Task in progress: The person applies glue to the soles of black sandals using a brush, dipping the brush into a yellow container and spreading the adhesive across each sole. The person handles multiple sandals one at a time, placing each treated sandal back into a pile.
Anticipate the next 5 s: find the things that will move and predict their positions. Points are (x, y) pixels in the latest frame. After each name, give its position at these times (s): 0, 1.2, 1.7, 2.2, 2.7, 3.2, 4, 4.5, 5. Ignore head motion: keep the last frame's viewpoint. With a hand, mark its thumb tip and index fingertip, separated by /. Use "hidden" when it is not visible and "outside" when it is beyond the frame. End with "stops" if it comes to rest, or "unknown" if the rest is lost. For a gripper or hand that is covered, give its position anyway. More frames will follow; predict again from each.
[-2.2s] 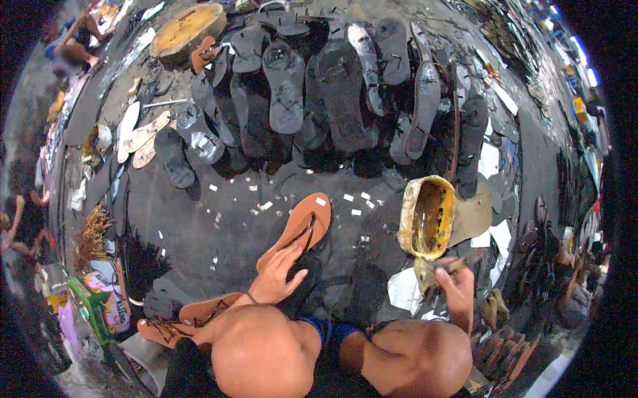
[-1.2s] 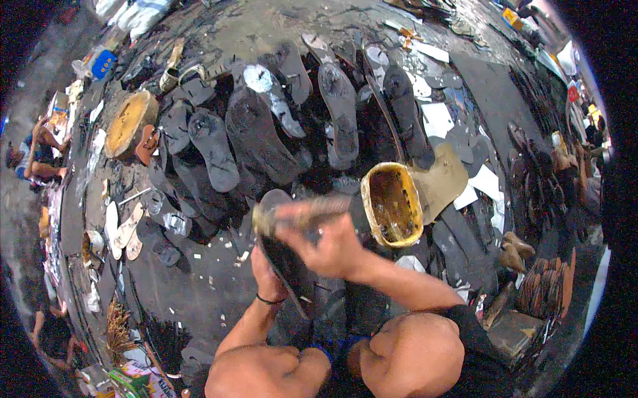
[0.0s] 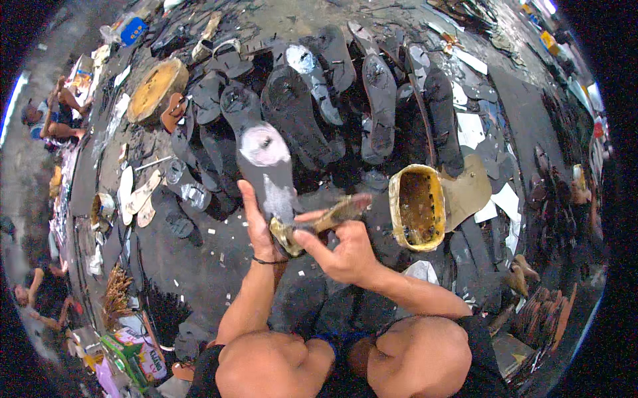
glue brush: (319, 222) (398, 214) (453, 173) (445, 195) (428, 248) (330, 216) (378, 188) (310, 229) (323, 210)
brown sandal with black sole: (270, 184) (251, 106) stops
brown sandal with black sole: hidden (142, 337) (149, 330) (154, 286) (287, 245) (307, 233) (288, 264) (276, 172) (280, 168)
left hand: (242, 183)/(279, 177) (233, 296)/(218, 286) (162, 337)/(147, 340) (177, 299)/(176, 296) (320, 249)/(311, 220) (280, 205)/(298, 195) (258, 260)/(296, 257) (258, 186)/(302, 185) (244, 189)/(288, 189)
right hand: (306, 220)/(308, 209) (405, 204)/(403, 199) (427, 182)/(437, 179) (439, 200)/(452, 195) (419, 259)/(419, 251) (319, 214)/(320, 198) (372, 194)/(362, 188) (304, 222)/(303, 210) (304, 229)/(302, 214)

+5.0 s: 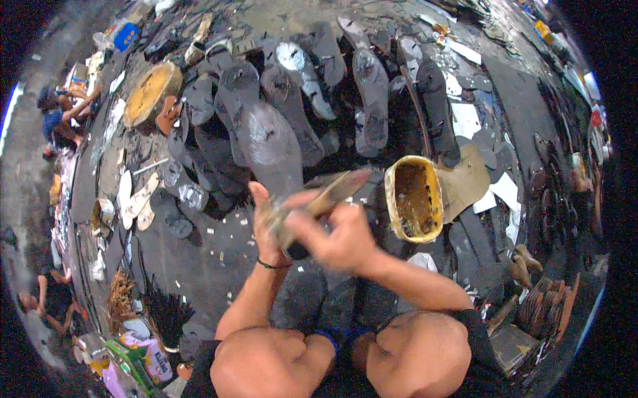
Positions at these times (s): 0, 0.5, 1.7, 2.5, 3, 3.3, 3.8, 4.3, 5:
glue brush: (317, 204) (350, 212) (425, 184) (407, 208) (351, 187) (348, 204) (388, 179) (343, 186) (388, 165)
brown sandal with black sole: (273, 164) (299, 147) (372, 97) stops
brown sandal with black sole: hidden hidden hidden (303, 234) (307, 235) (300, 223) (303, 269) (269, 187) (295, 196)
left hand: (239, 186)/(283, 185) (274, 199)/(285, 187) (251, 295)/(242, 277) (328, 247)/(315, 218) (283, 209)/(304, 200) (286, 212)/(302, 199) (268, 255)/(308, 258) (237, 189)/(284, 181) (296, 218)/(281, 193)
right hand: (298, 223)/(296, 209) (334, 221)/(333, 217) (422, 186)/(428, 180) (397, 224)/(396, 211) (333, 197)/(336, 187) (327, 202)/(332, 191) (367, 191)/(361, 185) (318, 198)/(321, 193) (357, 179)/(362, 169)

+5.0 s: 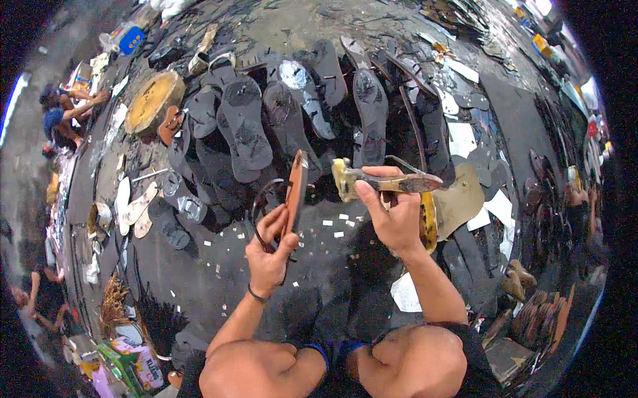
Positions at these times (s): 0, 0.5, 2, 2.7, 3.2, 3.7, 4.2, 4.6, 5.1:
glue brush: (384, 182) (387, 165) (458, 208) (501, 200) (447, 198) (436, 257) (390, 185) (336, 211) (328, 229)
brown sandal with black sole: (293, 209) (289, 220) hidden (159, 155) stops
brown sandal with black sole: (175, 379) (175, 379) hidden (211, 374) (244, 268) (290, 257) (323, 234) (316, 236) (305, 219)
left hand: (293, 231)/(279, 206) (295, 254)/(286, 237) (193, 231)/(197, 223) (206, 355)/(186, 356) (223, 296)/(209, 288) (314, 283)/(307, 259) (326, 203)/(342, 204) (295, 208)/(311, 201) (278, 222)/(299, 220)
right hand: (353, 195)/(358, 185) (371, 172)/(375, 163) (460, 207)/(467, 205) (485, 202)/(484, 195) (429, 209)/(440, 213) (430, 264)/(428, 263) (363, 195)/(368, 179) (328, 210)/(332, 199) (328, 217)/(326, 212)

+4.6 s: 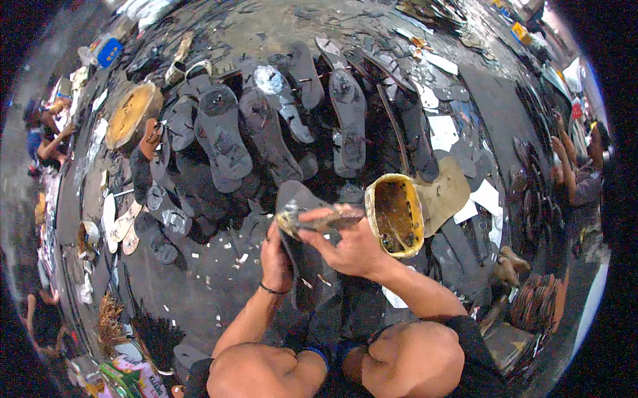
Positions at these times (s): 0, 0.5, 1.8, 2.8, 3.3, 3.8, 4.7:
glue brush: (319, 221) (313, 239) (324, 197) (414, 186) (416, 239) (401, 238) (331, 195)
brown sandal with black sole: (301, 247) (289, 230) (235, 190) (189, 155) stops
brown sandal with black sole: hidden hidden hidden (196, 388) (163, 340) (266, 276) (271, 236)
left hand: (278, 219)/(294, 211) (263, 234)/(284, 230) (217, 216)/(250, 201) (218, 373)/(207, 379) (189, 303)/(174, 298) (298, 276)/(284, 244) (256, 233)/(266, 216)
right hand: (311, 221)/(314, 209) (312, 228)/(309, 223) (298, 217)/(300, 210) (409, 191)/(415, 185) (411, 250)/(426, 248) (390, 257)/(387, 247) (305, 217)/(305, 203)

